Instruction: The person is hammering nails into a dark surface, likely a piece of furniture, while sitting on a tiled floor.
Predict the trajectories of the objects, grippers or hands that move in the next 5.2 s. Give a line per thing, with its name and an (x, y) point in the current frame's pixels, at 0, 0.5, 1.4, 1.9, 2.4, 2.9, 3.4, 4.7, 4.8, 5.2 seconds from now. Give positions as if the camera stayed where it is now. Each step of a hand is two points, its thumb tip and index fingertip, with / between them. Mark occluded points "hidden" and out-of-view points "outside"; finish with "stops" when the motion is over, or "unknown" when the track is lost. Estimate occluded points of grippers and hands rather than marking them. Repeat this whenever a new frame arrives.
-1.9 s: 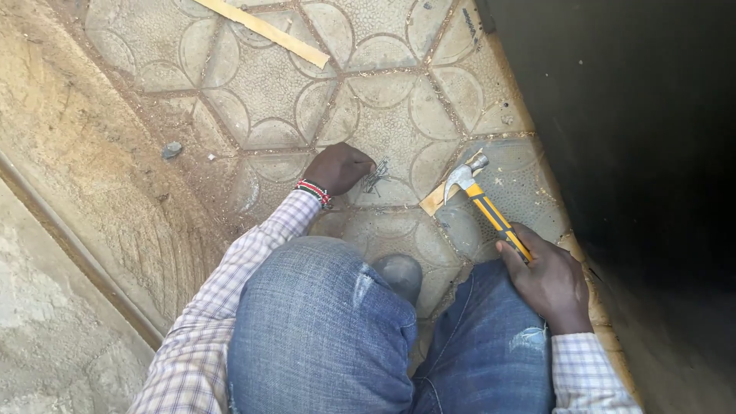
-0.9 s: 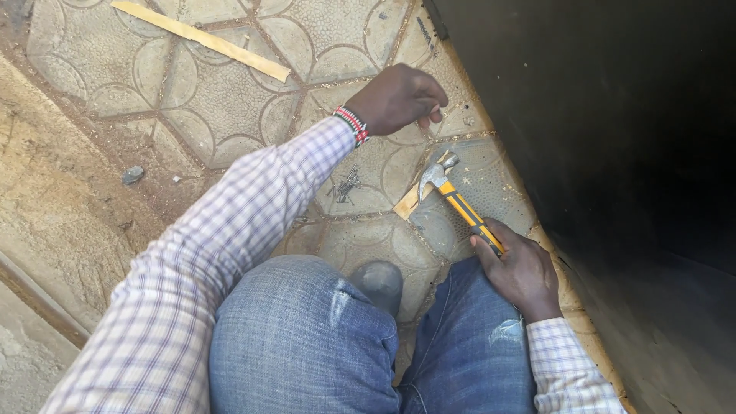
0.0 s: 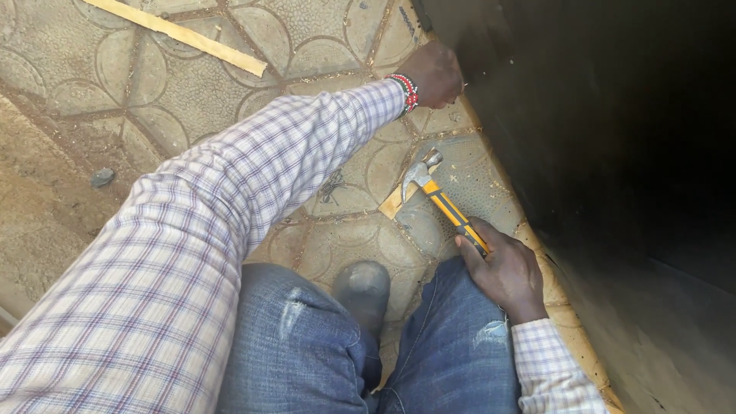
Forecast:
yellow-handled claw hammer: (449, 208) (438, 198) (443, 185) (451, 165) (466, 152) (429, 174) (470, 149) (448, 221) (444, 217) (443, 217)
left hand: (447, 94)/(436, 98) (447, 85)/(433, 86) (457, 77)/(444, 79) (463, 77)/(441, 83) (466, 76)/(452, 76) (449, 75)/(436, 77) (422, 50)/(409, 49) (338, 189)/(331, 185) (339, 187)/(333, 186) (329, 192)/(326, 191)
right hand: (461, 239)/(465, 224) (448, 228)/(451, 217) (453, 214)/(455, 203) (461, 197)/(464, 177) (475, 185)/(484, 165) (445, 205)/(446, 182) (473, 185)/(481, 165) (463, 253)/(464, 231) (461, 249)/(463, 227) (458, 248)/(461, 227)

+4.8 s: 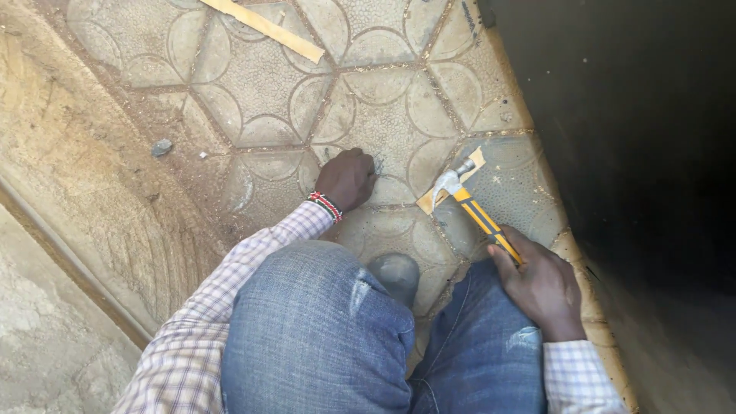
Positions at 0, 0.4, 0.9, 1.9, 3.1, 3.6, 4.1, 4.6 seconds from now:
yellow-handled claw hammer: (478, 216) (477, 215) (480, 216) (501, 231) (654, 265) (592, 300) (601, 300) (634, 297)
small metal nail: hidden (371, 178) (420, 163) (650, 92) hidden (697, 141) (682, 129) hidden
left hand: (373, 178)/(367, 177) (363, 182)/(361, 181) (414, 134)/(410, 130) (634, 106)/(640, 114) (648, 76)/(644, 85) (688, 157)/(640, 175) (662, 147)/(654, 139) (673, 144)/(641, 148)
right hand: (493, 249)/(496, 228) (490, 248)/(495, 228) (494, 245)/(498, 227) (506, 272)/(520, 247) (649, 320)/(649, 281) (598, 360)/(604, 318) (607, 368)/(620, 321) (633, 372)/(662, 316)

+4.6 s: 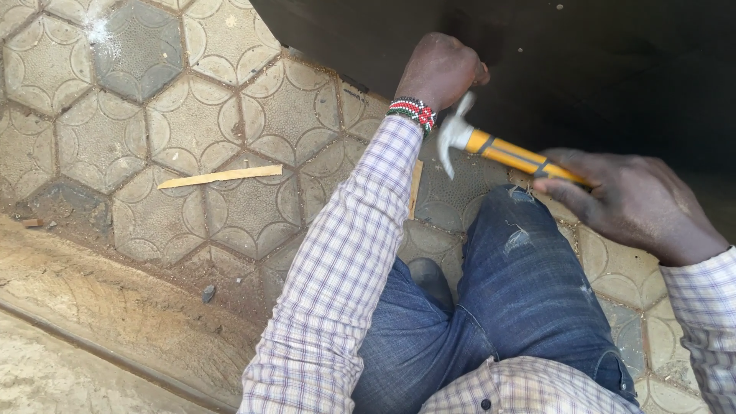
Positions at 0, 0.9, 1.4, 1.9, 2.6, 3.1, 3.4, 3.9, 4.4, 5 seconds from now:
yellow-handled claw hammer: (514, 156) (515, 143) (489, 188) (513, 166) (519, 142) (504, 170) (504, 153) (519, 133) (504, 225) (496, 224)
left hand: (483, 77)/(472, 89) (484, 76)/(470, 88) (466, 58)/(483, 86) (437, 71)/(433, 64) (445, 81)/(446, 75) (446, 73)/(442, 66) (449, 76)/(446, 68) (450, 70)/(456, 68) (350, 200)/(339, 212) (347, 203)/(346, 203)
right hand: (542, 192)/(541, 156) (548, 177)/(546, 135) (531, 215)/(515, 177) (550, 192)/(544, 153) (550, 172)/(555, 143) (535, 199)/(527, 179) (532, 187)/(532, 164) (548, 164)/(546, 136) (529, 243)/(528, 235) (518, 241)/(517, 231)

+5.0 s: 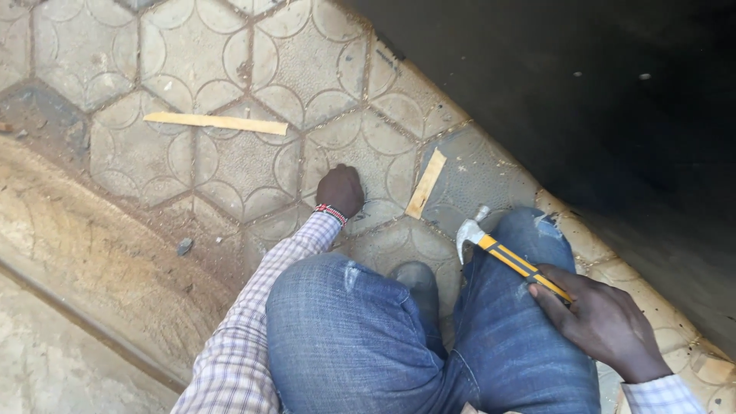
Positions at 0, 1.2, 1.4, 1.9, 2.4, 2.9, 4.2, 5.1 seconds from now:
yellow-handled claw hammer: (513, 261) (494, 240) (492, 243) (488, 248) (501, 211) (502, 203) (486, 186) (487, 175)
small metal nail: hidden (518, 45) (515, 41) (503, 35) hidden hidden hidden hidden
left hand: (352, 184)/(352, 183) (505, 43)/(516, 54) (496, 43)/(510, 52) (498, 35)/(506, 42) (494, 32)/(504, 44) (493, 28)/(463, 55) (489, 39)/(480, 53) (499, 34)/(501, 64)
right hand: (534, 290)/(534, 274) (520, 278)/(521, 248) (518, 282)/(520, 251) (515, 286)/(514, 257) (532, 257)/(533, 231) (532, 251)/(537, 217) (520, 236)/(529, 190) (521, 226)/(521, 182)

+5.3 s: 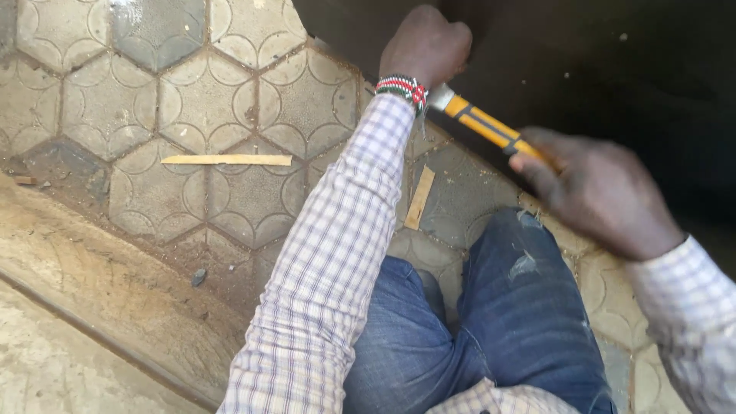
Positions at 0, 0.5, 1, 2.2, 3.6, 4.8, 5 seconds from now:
yellow-handled claw hammer: (489, 128) (455, 176) (492, 122) (460, 174) stops
left hand: (455, 44)/(458, 69) (443, 30)/(429, 39) (435, 19)/(409, 30) (437, 21)/(408, 33) (370, 210)/(340, 217) (378, 223)/(375, 226) (371, 234)/(365, 239)
right hand: (517, 163)/(521, 132) (492, 207)/(483, 174) (521, 152)/(512, 139) (496, 202)/(486, 170) (465, 195)/(473, 182) (454, 195)/(478, 173) (459, 194)/(478, 175)

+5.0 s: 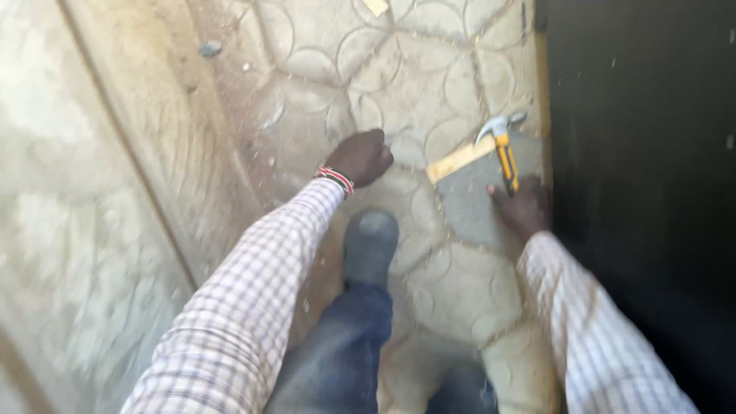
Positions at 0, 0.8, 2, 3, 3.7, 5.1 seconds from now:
yellow-handled claw hammer: (507, 163) (506, 343) (571, 325) outside (601, 410) (521, 372)
small metal nail: hidden (450, 410) outside (564, 399) (568, 391) (685, 185)
left hand: (388, 150)/(379, 149) outside outside (558, 406)/(522, 394) (554, 390)/(549, 365) (661, 189)/(673, 199)
right hand: (491, 185)/(523, 184) (487, 370)/(493, 372) (546, 352)/(545, 356) outside (546, 390)/(531, 382) (489, 391)/(484, 388)

